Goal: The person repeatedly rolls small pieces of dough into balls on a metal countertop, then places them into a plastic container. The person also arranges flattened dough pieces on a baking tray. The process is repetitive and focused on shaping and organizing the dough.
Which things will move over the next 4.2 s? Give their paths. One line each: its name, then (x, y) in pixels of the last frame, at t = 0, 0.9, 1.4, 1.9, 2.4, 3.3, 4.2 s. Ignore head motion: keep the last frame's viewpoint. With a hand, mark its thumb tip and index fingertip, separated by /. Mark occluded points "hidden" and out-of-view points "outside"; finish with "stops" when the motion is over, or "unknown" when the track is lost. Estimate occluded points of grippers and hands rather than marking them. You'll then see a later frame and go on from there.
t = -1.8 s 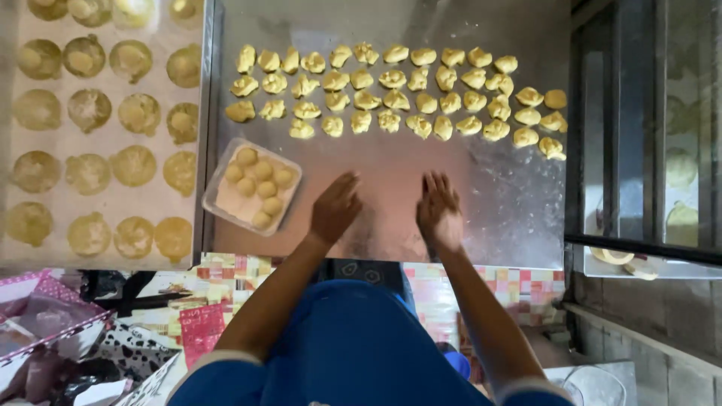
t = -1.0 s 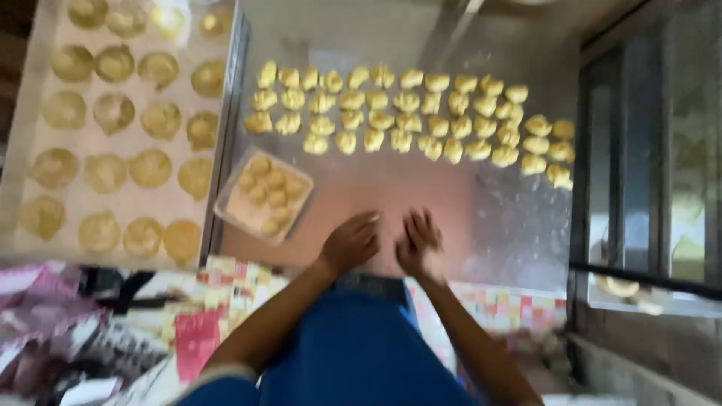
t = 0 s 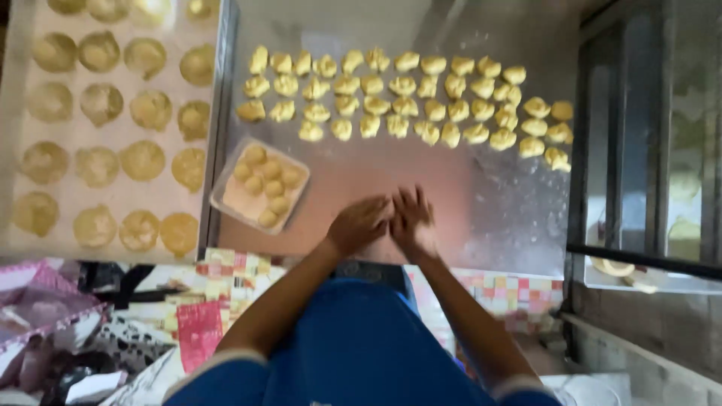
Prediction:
left hand: (382, 222)/(383, 208) (359, 222)/(359, 212) (373, 214)/(373, 200) (360, 220)/(361, 206) (374, 210)/(374, 200) (375, 225)/(381, 211) (327, 233)/(326, 227)
right hand: (399, 220)/(398, 200) (412, 232)/(411, 214) (403, 211)/(401, 193) (406, 229)/(408, 207) (405, 203)/(405, 185) (393, 219)/(394, 198) (514, 256)/(517, 251)

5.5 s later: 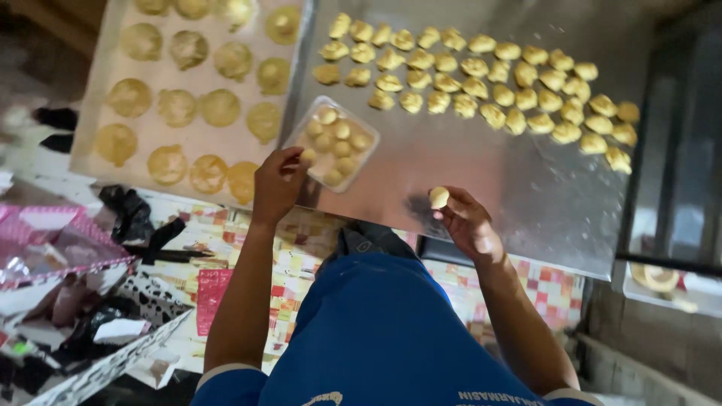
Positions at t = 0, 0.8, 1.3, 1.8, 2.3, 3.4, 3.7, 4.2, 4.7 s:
small round dough ball: (439, 197) (351, 141) hidden hidden hidden hidden (327, 171) stops
small round dough ball: (327, 115) (327, 115) (247, 91) (165, 65) (151, 46) stops
small round dough ball: (360, 140) hidden hidden (277, 93) (205, 52) (195, 53) stops
small round dough ball: (342, 131) hidden hidden hidden hidden hidden (260, 125) (237, 129) (233, 112)
small round dough ball: hidden hidden hidden hidden hidden (364, 150) (309, 124) (263, 119) (263, 119)
left hand: (310, 164)/(302, 152) (304, 142)/(306, 134) (330, 127)/(332, 127) (154, 61)/(152, 55) (142, 48)/(128, 27) (329, 146)/(331, 145) (223, 112)/(225, 105) (209, 115)/(202, 101) (239, 126)/(239, 111)
right hand: (448, 200)/(441, 188) (336, 138)/(332, 132) (339, 138)/(335, 135) (261, 88)/(259, 77) (186, 46)/(178, 32) (359, 151)/(358, 146) (298, 124)/(292, 109) (277, 119)/(274, 105) (330, 157)/(327, 146)

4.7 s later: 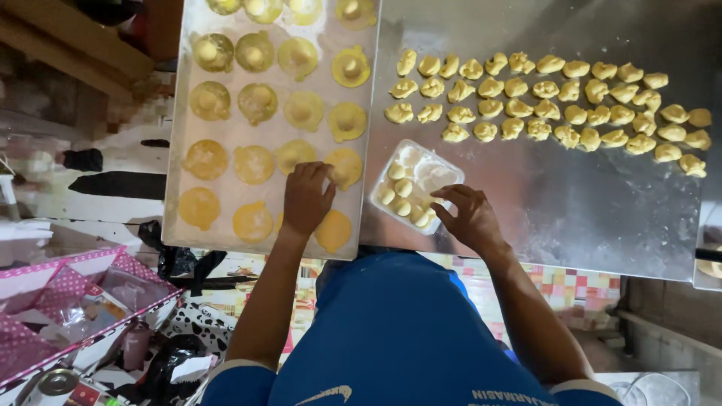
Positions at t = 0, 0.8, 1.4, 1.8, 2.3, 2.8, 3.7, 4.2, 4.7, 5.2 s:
small round dough ball: (386, 195) (386, 195) (386, 195) (386, 195) (386, 195) (359, 200) (297, 212) (275, 224) (283, 233) (283, 233)
small round dough ball: (402, 208) (402, 208) (402, 208) (402, 208) (402, 208) (402, 208) (402, 208) (402, 208) (379, 203) (351, 197)
small round dough ball: (403, 187) (403, 187) (304, 174) (220, 162) (191, 147) (193, 159) stops
small round dough ball: hidden hidden (446, 189) (321, 159) (244, 153) (241, 163) stops
small round dough ball: (396, 171) (396, 171) (396, 171) (396, 171) (396, 171) (399, 168) (360, 209) (322, 225) (325, 232) hidden
small round dough ball: (421, 218) (421, 218) (421, 218) (421, 218) (421, 218) (421, 218) (421, 218) (421, 218) (426, 206) (411, 202)
left hand: (334, 185)/(332, 170) (389, 195)/(396, 187) (419, 194)/(420, 194) (223, 165)/(220, 159) (200, 156)/(185, 140) (381, 194)/(388, 189) (299, 213)/(299, 208) (281, 229)/(271, 218) (399, 213)/(399, 208) (344, 210)/(343, 205)
right hand: (433, 208)/(430, 198) (432, 205)/(432, 196) (441, 193)/(440, 184) (323, 166)/(317, 150) (258, 167)/(247, 149) (395, 175)/(392, 165) (361, 220)/(357, 202) (340, 237)/(331, 222) (421, 213)/(421, 203) (415, 205)/(410, 199)

